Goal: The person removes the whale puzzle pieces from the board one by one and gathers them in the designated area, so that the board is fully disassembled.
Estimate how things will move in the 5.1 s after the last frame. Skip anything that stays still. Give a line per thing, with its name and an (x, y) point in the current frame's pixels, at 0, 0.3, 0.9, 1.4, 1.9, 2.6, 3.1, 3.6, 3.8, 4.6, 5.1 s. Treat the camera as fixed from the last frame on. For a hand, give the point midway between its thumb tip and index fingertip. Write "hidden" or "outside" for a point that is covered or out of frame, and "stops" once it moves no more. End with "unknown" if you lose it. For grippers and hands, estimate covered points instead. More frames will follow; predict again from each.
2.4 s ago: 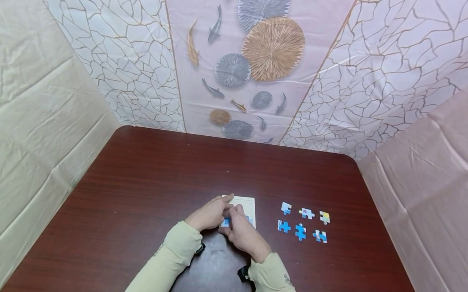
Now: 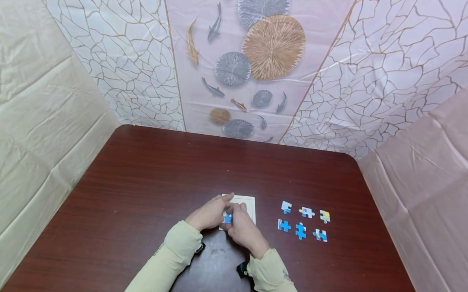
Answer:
blue corner puzzle piece: (227, 219) (228, 218) (228, 216) (228, 216) (228, 215) (230, 215) (232, 215) (238, 211) (246, 212) (280, 231) (277, 245)
right hand: (230, 218) (229, 219) (233, 216) (232, 215) (230, 214) (230, 214) (233, 215) (236, 210) (245, 209) (279, 228) (283, 235)

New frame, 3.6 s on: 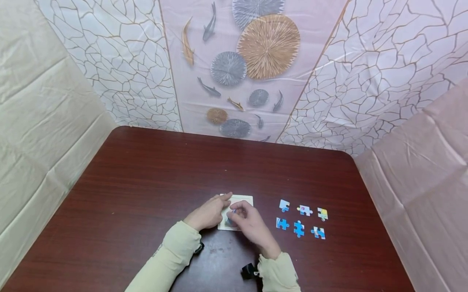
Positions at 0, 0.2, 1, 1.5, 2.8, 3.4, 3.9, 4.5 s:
blue corner puzzle piece: (236, 211) (244, 211) (278, 230) (275, 243) stops
right hand: (234, 210) (243, 208) (277, 226) (281, 234) (279, 247) (278, 241) (248, 219) (236, 221)

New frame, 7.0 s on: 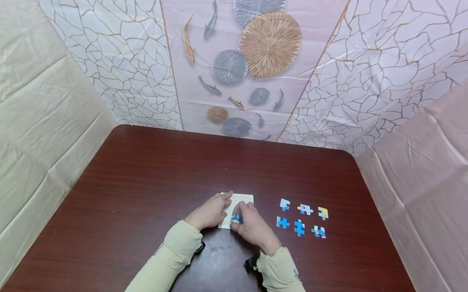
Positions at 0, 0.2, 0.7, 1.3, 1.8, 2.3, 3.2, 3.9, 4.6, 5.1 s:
blue and white edge puzzle piece: (236, 217) (237, 217) (241, 218) (242, 217) (244, 217) (254, 215) (302, 244) (301, 250) stops
right hand: (237, 219) (238, 219) (239, 220) (242, 219) (244, 217) (251, 215) (301, 243) (301, 250) (300, 248) (275, 223)

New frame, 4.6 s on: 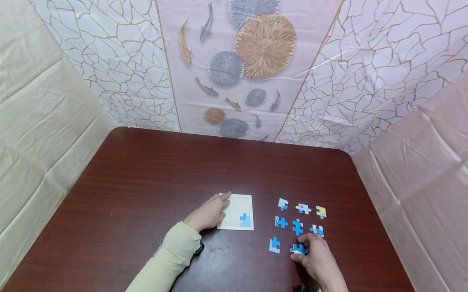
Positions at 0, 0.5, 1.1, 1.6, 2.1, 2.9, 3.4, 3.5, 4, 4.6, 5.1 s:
light blue corner puzzle piece: (245, 220) (245, 220) (245, 218) (245, 218) (245, 218) (245, 220) (282, 215) (295, 217) (325, 242) (322, 247) (321, 248)
right hand: (298, 247) (273, 222) (248, 212) (249, 216) (250, 216) (251, 218) (287, 213) (300, 214) (332, 235) stops

